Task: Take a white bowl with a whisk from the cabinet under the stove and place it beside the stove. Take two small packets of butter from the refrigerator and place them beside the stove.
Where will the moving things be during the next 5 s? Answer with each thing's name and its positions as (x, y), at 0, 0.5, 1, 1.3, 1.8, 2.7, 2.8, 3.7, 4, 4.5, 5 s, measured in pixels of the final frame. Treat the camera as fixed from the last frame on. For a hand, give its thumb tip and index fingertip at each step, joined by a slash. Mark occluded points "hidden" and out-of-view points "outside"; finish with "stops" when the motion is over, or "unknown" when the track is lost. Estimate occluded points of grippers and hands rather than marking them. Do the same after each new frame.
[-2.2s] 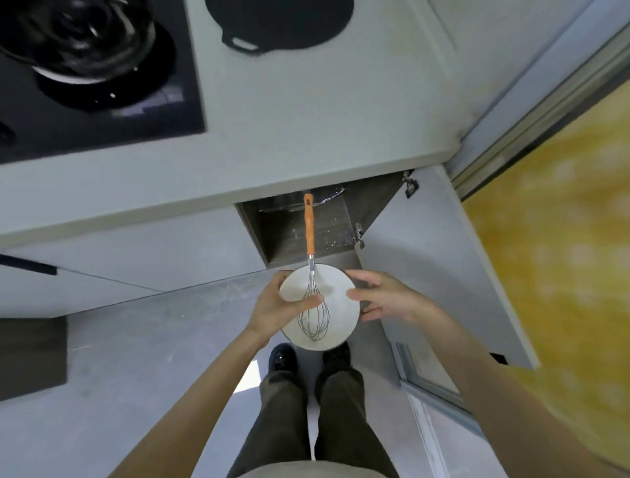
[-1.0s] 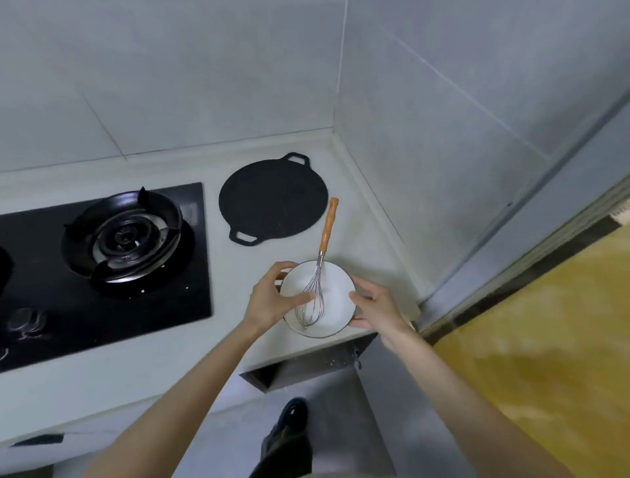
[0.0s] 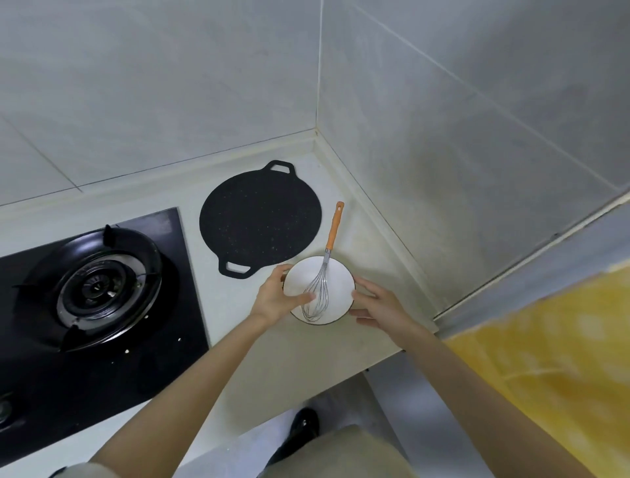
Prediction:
white cabinet door: (423, 419) (423, 419) (423, 419) (443, 426) (439, 434) (346, 424) (345, 422) (348, 394) (342, 418) (342, 418) hidden
left hand: (315, 294)/(295, 268) (315, 302)/(292, 277) (387, 412)/(379, 389) (450, 471)/(441, 440) outside outside outside (234, 450)/(262, 413) (238, 463)/(250, 453) outside unknown
right hand: (351, 291)/(349, 274) (399, 320)/(393, 302) (487, 408)/(474, 387) (510, 464)/(501, 434) outside (369, 467)/(354, 448) (363, 461)/(347, 444) (334, 417)/(314, 393) (304, 431)/(287, 430) outside unknown

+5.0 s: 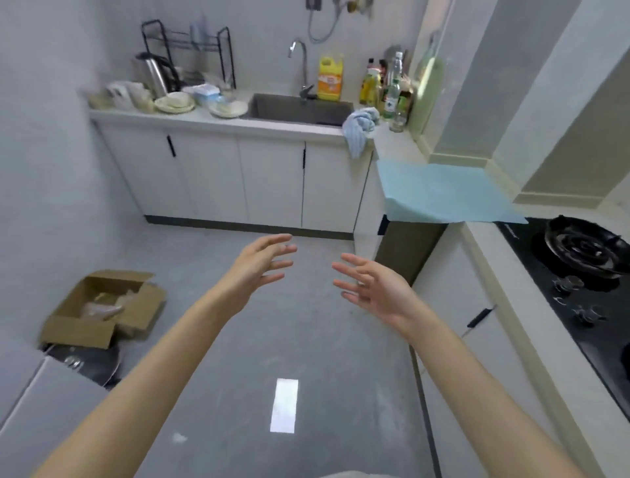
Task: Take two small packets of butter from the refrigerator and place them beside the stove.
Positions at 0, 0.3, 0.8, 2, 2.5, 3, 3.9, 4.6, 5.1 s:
small butter packet: hidden hidden hidden hidden hidden (85, 200) (85, 200) (85, 200) (76, 185)
left hand: (286, 245)/(291, 236) (72, 261)/(80, 247) outside unknown
right hand: (355, 271)/(341, 256) (186, 253)/(164, 243) outside unknown

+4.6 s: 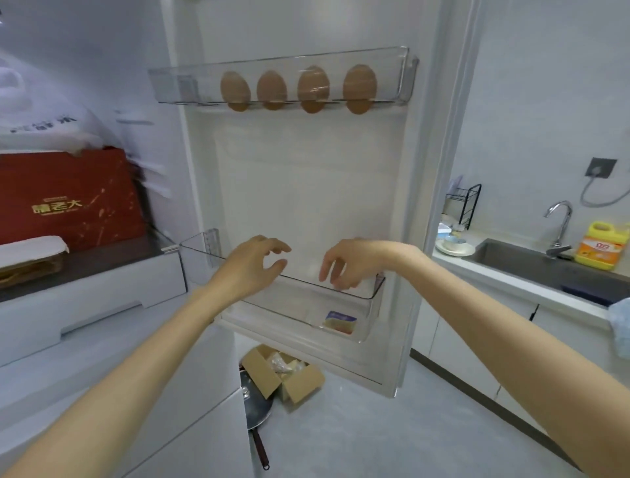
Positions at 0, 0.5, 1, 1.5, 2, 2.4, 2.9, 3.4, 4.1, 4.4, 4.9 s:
small butter packet: (340, 322) (337, 318) (335, 272) (334, 271) (333, 267) (378, 255) outside hidden hidden hidden hidden
small butter packet: (257, 304) (257, 304) (266, 295) (272, 303) (286, 284) (306, 244) (575, 383) outside hidden hidden hidden
left hand: (284, 259)/(290, 249) (294, 273)/(299, 259) (300, 311)/(310, 301) (295, 313)/(305, 303) (303, 291)/(310, 279) (328, 247)/(321, 234) (560, 373)/(545, 341) outside unknown
right hand: (337, 284)/(322, 280) (340, 324)/(332, 310) (336, 266)/(341, 259) (336, 265)/(342, 259) (332, 258)/(340, 256) (383, 252)/(390, 242) outside unknown

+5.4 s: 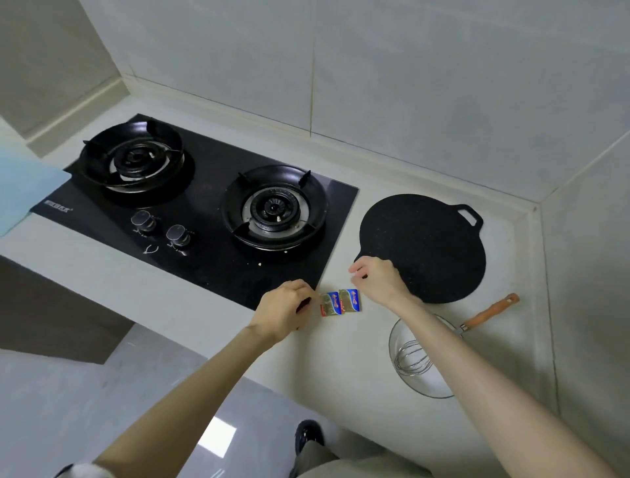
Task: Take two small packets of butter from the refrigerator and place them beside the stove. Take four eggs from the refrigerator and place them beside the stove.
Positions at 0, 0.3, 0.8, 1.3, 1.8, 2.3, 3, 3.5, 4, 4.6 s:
left hand: (305, 301)/(318, 297) (260, 297)/(270, 281) outside unknown
right hand: (358, 278)/(351, 272) (310, 275)/(299, 269) outside unknown

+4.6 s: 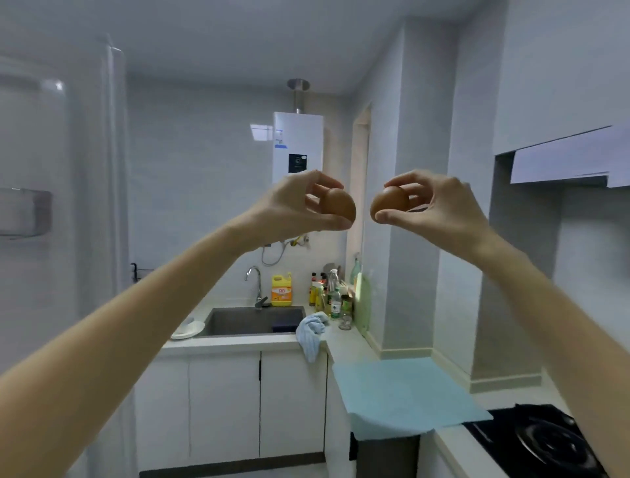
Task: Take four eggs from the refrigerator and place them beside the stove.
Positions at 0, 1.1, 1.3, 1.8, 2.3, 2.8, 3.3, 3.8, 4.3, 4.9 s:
brown egg: (390, 204) outside outside outside outside outside outside outside outside outside
brown egg: (338, 207) outside outside outside outside outside outside outside outside outside
left hand: (348, 226)/(343, 191) outside outside outside outside outside outside outside outside outside
right hand: (375, 220)/(385, 187) outside outside outside outside outside outside outside outside outside

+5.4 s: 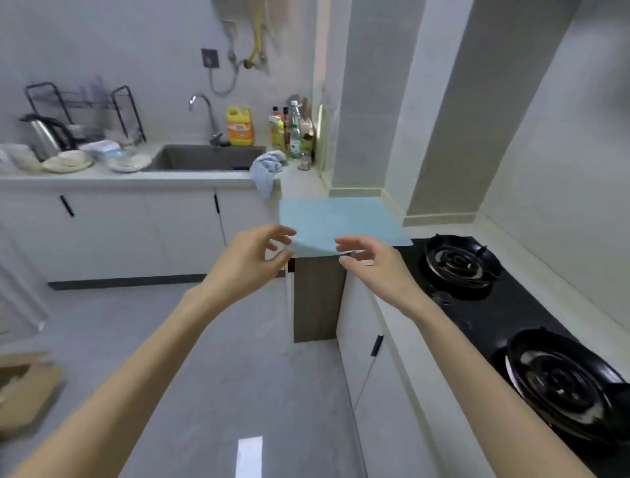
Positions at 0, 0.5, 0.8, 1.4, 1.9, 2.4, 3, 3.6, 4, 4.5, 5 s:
brown egg: hidden hidden hidden hidden hidden hidden hidden hidden outside (421, 36) outside
brown egg: hidden hidden hidden hidden hidden hidden hidden hidden outside (332, 23) (565, 154)
left hand: (293, 250)/(297, 232) outside outside unknown
right hand: (341, 258)/(335, 240) (4, 228)/outside outside unknown

